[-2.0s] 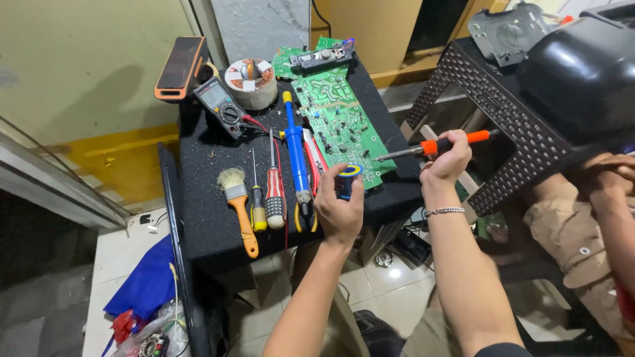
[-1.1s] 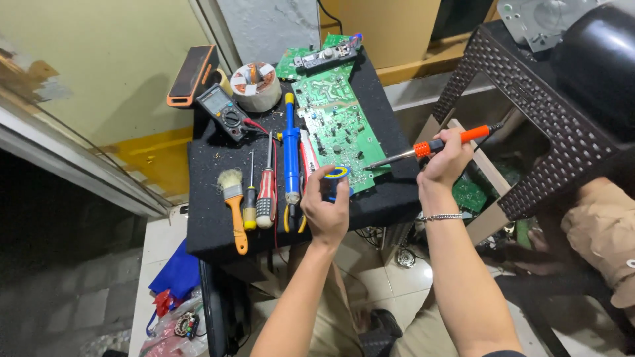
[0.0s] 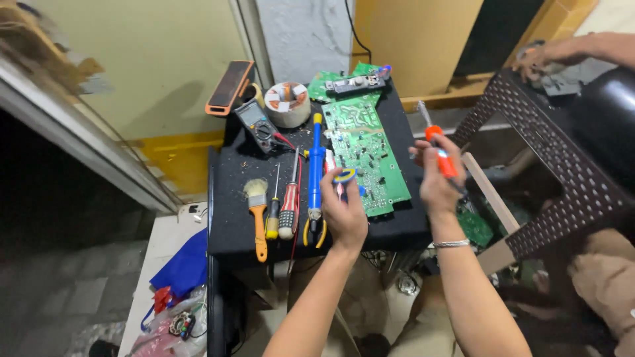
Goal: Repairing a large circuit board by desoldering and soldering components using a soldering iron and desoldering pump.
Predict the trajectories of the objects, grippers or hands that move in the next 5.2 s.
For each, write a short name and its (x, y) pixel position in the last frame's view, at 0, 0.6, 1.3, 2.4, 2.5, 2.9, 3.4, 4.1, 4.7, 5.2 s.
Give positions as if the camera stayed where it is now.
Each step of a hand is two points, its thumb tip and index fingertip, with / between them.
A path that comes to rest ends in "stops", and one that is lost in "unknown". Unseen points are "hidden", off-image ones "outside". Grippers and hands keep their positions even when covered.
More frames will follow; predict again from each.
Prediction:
orange soldering iron: (437, 142) (396, 107) (440, 125) (439, 146) (439, 146) (435, 151) stops
blue solder wire spool: (344, 182) (321, 131) (354, 182) (350, 181) (351, 181) (352, 183) (357, 183) (358, 183) stops
large green circuit board: (363, 157) (353, 125) (354, 142) stops
left hand: (354, 180)/(343, 169) (328, 130)/(320, 127) (360, 181)/(352, 167) (356, 181)/(349, 169) (357, 182)/(350, 168) (358, 182)/(352, 169) (362, 182)/(356, 170) (363, 182)/(358, 170) stops
right hand: (431, 148)/(436, 135) (382, 140)/(390, 103) (464, 116)/(454, 121) (453, 129)/(441, 139) (454, 128)/(443, 140) (449, 132)/(440, 145) stops

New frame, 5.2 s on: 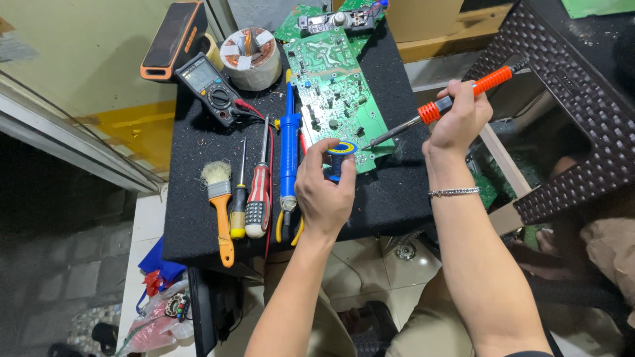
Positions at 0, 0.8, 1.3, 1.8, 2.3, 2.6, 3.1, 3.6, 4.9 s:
orange soldering iron: (438, 109) (441, 108) (439, 111) (457, 144) (443, 170) (441, 170) (444, 170) (445, 161) (449, 155)
blue solder wire spool: (340, 158) (341, 157) (341, 158) (335, 157) (338, 157) (342, 158) (342, 158) (342, 157) (185, 140)
left hand: (348, 157)/(338, 139) (350, 157)/(340, 140) (351, 159)/(341, 141) (342, 160)/(331, 140) (347, 158)/(336, 141) (351, 159)/(340, 141) (353, 161)/(342, 143) (350, 159)/(341, 144) (240, 138)/(219, 109)
right hand: (455, 82)/(449, 93) (459, 82)/(457, 93) (458, 83)/(454, 92) (490, 121)/(482, 133) (465, 157)/(459, 165) (465, 158)/(459, 166) (465, 155)/(459, 166) (461, 148)/(457, 157) (466, 150)/(464, 146)

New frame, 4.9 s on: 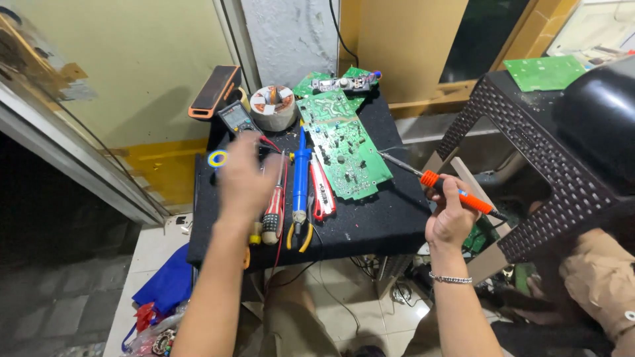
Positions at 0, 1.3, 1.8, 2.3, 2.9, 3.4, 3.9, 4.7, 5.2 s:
orange soldering iron: (437, 183) (431, 194) (430, 196) (433, 192) (429, 198) (427, 198) (425, 200) (420, 212) (413, 219)
left hand: (276, 159)/(263, 137) (348, 200)/(344, 165) (359, 203)/(348, 167) stops
right hand: (449, 179)/(447, 176) (440, 190)/(438, 184) (438, 192)/(437, 186) (439, 198)/(440, 185) (436, 209)/(437, 194) (435, 210)/(432, 196) (432, 215)/(428, 198) (428, 230)/(416, 216) (416, 229)/(410, 220)

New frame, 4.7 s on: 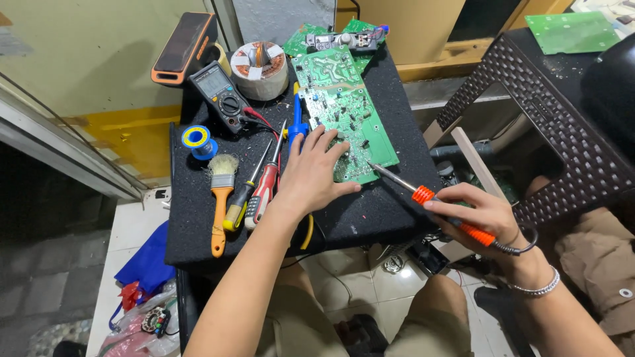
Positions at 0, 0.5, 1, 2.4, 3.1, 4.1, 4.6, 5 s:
orange soldering iron: (432, 202) (424, 211) (440, 179) (438, 153) (391, 147) (422, 136) stops
blue desoldering pump with yellow cap: (297, 129) (297, 129) (297, 129) (392, 276) (312, 245) (277, 124) (285, 122) (287, 120)
left hand: (355, 188)/(346, 144) (359, 188)/(346, 146) (336, 148)/(319, 128) (388, 275)/(376, 256) (332, 230)/(323, 204) (259, 142)/(281, 100) stops
right hand: (438, 221)/(428, 208) (427, 222)/(421, 213) (440, 193)/(448, 173) (478, 162)/(444, 144) (384, 176)/(385, 144) (434, 116)/(433, 125) stops

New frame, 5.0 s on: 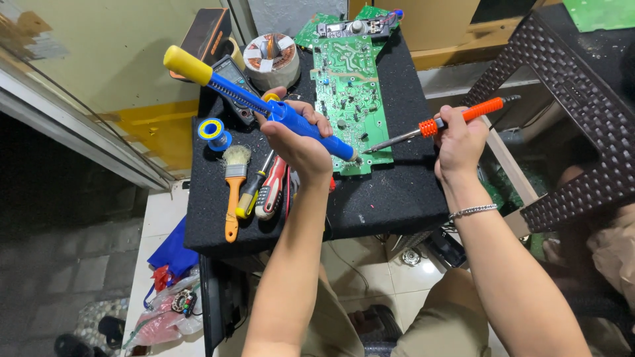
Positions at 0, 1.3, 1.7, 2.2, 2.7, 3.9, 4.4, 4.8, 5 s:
orange soldering iron: (437, 124) (445, 125) (481, 141) (467, 184) (482, 126) (445, 144) (447, 149) (446, 154) (445, 159)
blue desoldering pump with yellow cap: (277, 110) (272, 93) (408, 276) (433, 277) (421, 256) (273, 114) stops
left hand: (256, 129)/(285, 89) (258, 112)/(278, 72) (408, 287)/(392, 262) (425, 278)/(426, 254) (439, 279)/(421, 247) (268, 127)/(273, 94) stops
right hand: (448, 105)/(445, 116) (459, 107)/(449, 118) (519, 143)/(494, 127) (487, 203)/(471, 178) (504, 117)/(495, 116) (457, 127)/(451, 136) (461, 133)/(455, 142) (457, 138)/(454, 148) (453, 143)/(454, 154)

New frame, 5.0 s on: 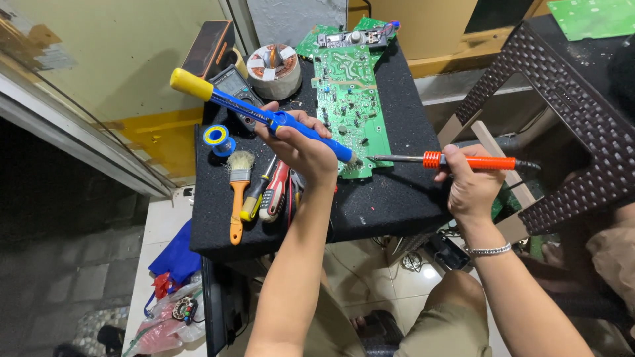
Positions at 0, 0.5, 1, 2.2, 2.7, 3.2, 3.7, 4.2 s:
blue desoldering pump with yellow cap: (276, 119) (274, 122) (274, 121) (275, 121) (272, 121) (271, 121) (278, 118) (292, 106)
left hand: (275, 131)/(275, 101) (274, 131)/(274, 102) (275, 130)/(276, 103) (275, 130)/(275, 102) (273, 133)/(275, 104) (273, 133)/(274, 103) (278, 130)/(281, 100) (296, 117)/(292, 88)

